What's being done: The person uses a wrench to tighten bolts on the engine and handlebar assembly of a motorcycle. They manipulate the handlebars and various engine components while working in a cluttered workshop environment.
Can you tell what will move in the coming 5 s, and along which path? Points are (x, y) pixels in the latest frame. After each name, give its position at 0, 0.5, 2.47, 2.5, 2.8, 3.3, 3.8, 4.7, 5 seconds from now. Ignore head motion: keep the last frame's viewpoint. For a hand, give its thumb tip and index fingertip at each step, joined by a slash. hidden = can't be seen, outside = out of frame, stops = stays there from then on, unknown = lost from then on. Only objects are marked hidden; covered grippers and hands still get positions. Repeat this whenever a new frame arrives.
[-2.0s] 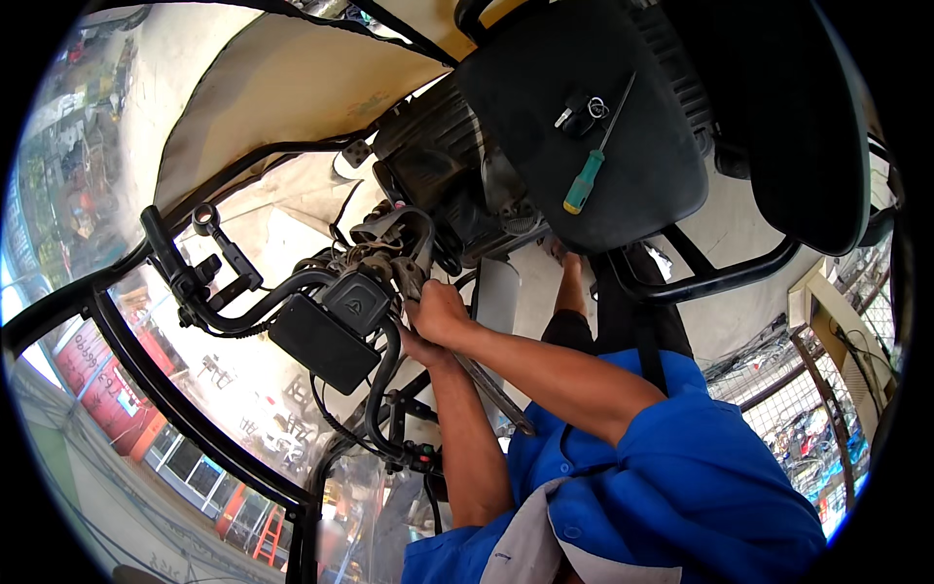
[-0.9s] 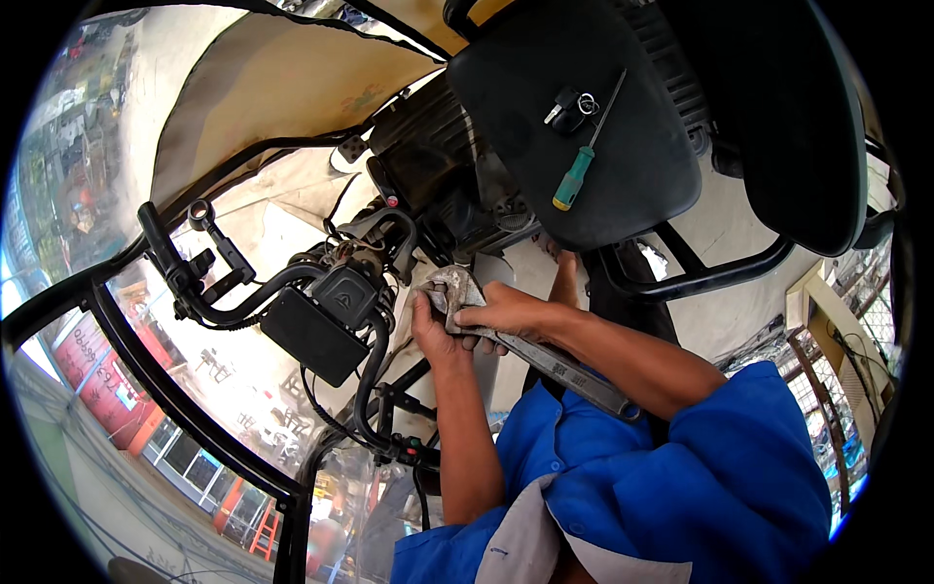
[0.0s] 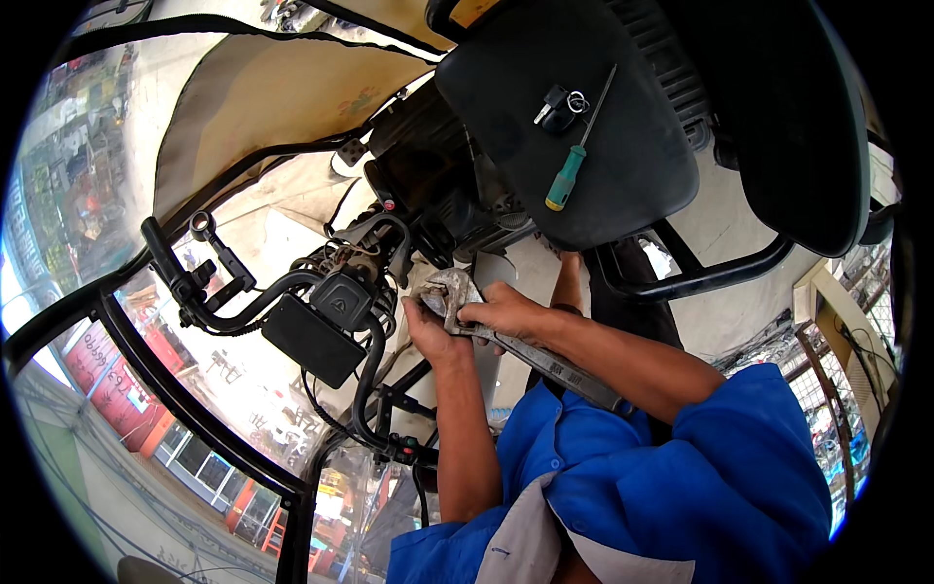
large adjustable wrench: (525, 349) (518, 348) (512, 347) (513, 347) (517, 335) (521, 337) (524, 338) (523, 352) (520, 372)
left hand: (401, 298)/(424, 274) (394, 302)/(418, 278) (405, 303)/(408, 295) (406, 304)/(407, 297) (398, 380)/(368, 377) outside/(334, 566) outside/(329, 572) (419, 275)/(390, 273) (429, 267)/(397, 267)
right hand: (450, 312)/(463, 323) (448, 320)/(461, 328) (443, 316)/(449, 318) (444, 315)/(450, 316) (452, 300)/(460, 302) (459, 300)/(463, 298) (464, 303)/(466, 303) (468, 337)/(469, 329) (449, 359)/(448, 348)

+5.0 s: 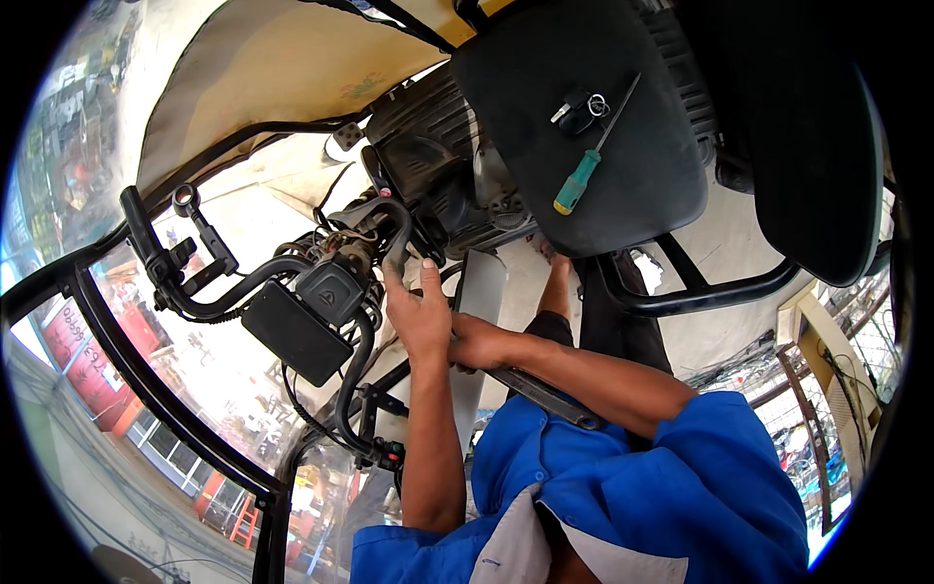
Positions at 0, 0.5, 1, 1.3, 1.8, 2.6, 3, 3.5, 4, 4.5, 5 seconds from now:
large adjustable wrench: (511, 377) (470, 396) (464, 405) (483, 374) (516, 339) (558, 291) (568, 284) (566, 283) (538, 296) (479, 318) (483, 310)
left hand: (425, 261)/(390, 257) (450, 253)/(396, 244) (450, 255)/(401, 243) (427, 270)/(395, 253) (395, 279)/(386, 275) (372, 270)/(384, 258) (368, 277)/(376, 258) (381, 266)/(382, 251) (401, 259)/(403, 244) (433, 267)/(441, 272) (391, 288)/(395, 270)
right hand: (439, 359)/(437, 347) (397, 347)/(389, 315) (394, 346)/(393, 319) (406, 351)/(402, 321) (479, 325)/(482, 311) (515, 273)/(518, 258) (526, 264)/(528, 252) (526, 264)/(527, 249) (481, 279)/(483, 263) (422, 298)/(430, 277) (421, 286)/(424, 267)

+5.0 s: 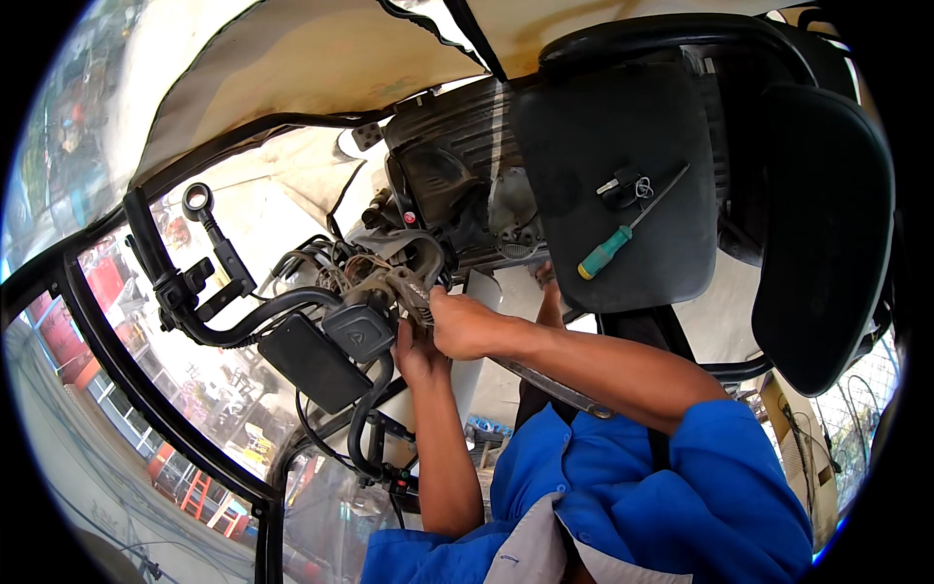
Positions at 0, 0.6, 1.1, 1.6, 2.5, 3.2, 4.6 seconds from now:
large adjustable wrench: (496, 356) (486, 366) (482, 346) (487, 352) (482, 371) (495, 398) (445, 388)
left hand: (404, 318)/(408, 298) (414, 325)/(401, 303) (418, 333)/(407, 312) (425, 326)/(410, 307) (452, 319)/(446, 310) (432, 326)/(434, 317) (431, 335)/(420, 325)
right hand: (441, 327)/(443, 305) (438, 336)/(442, 315) (412, 315)/(437, 321) (417, 313)/(442, 313) (426, 328)/(446, 326) (434, 362)/(452, 354) (424, 368)/(428, 333)

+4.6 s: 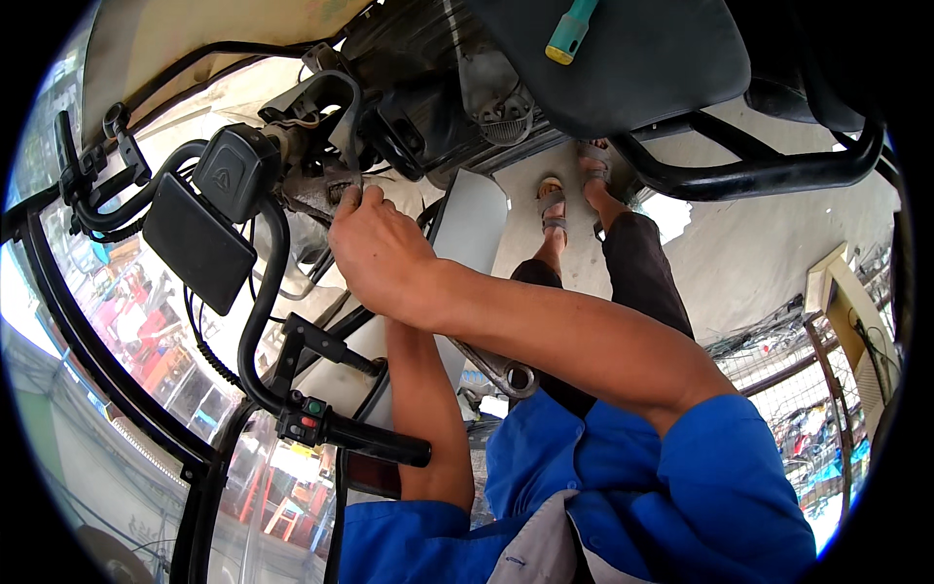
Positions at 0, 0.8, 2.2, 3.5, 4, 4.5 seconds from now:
large adjustable wrench: (416, 299) (386, 302) (423, 303) (556, 301) (560, 280) (596, 262)
left hand: (391, 232)/(380, 224) (395, 326)/(410, 305) (428, 396)/(433, 379) (475, 370)/(475, 354) (469, 330)/(466, 312) (501, 294)/(494, 278)
right hand: (366, 260)/(365, 208) (347, 247)/(349, 199) (380, 280)/(393, 273) (512, 280)/(528, 278) (525, 261)/(535, 267) (558, 248)/(577, 250)

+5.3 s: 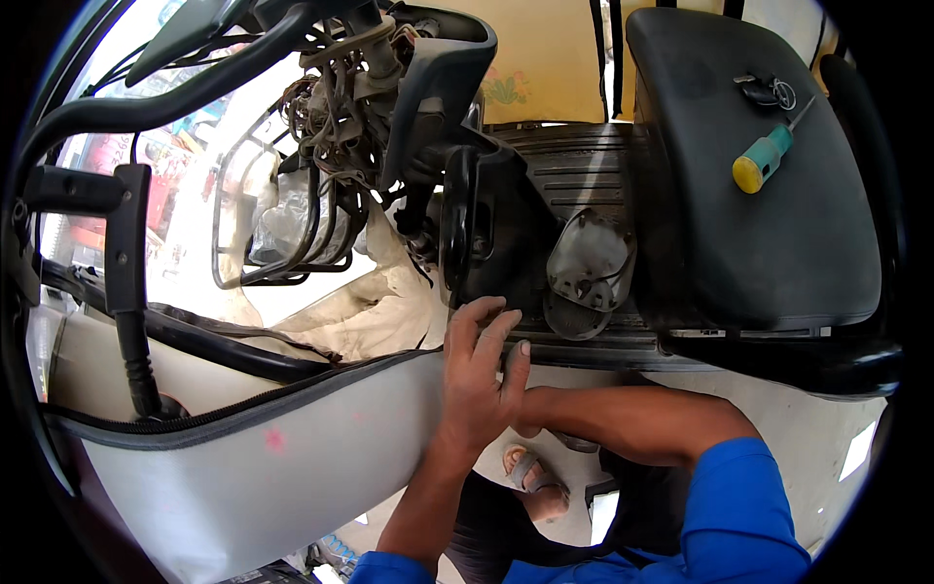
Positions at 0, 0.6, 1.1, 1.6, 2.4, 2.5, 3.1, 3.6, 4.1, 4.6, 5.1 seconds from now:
large adjustable wrench: (572, 424) (563, 376) (563, 373) (560, 373) (559, 351) (559, 349) (569, 349) (578, 343) stops
grey and maroon canopy door flap: (270, 467) (240, 427) (247, 411) (242, 435) (230, 461) (228, 458) (213, 445) stops
left hand: (525, 349)/(516, 317) (493, 338)/(480, 314) (457, 316)/(418, 299) (466, 375)/(433, 376) (391, 407)/(380, 402) (389, 403)/(377, 399) (309, 349)/(319, 349) (304, 339)/(331, 346) (314, 340)/(342, 347) stops
right hand: (522, 425)/(515, 424) (522, 388)/(521, 389) (536, 384)/(541, 390) (537, 383)/(533, 384) (522, 355)/(520, 355) (525, 356)/(523, 356) (566, 359)/(553, 354) (554, 350)/(562, 353) (551, 346)/(559, 350) (552, 350)/(559, 352) (545, 351)/(559, 351)

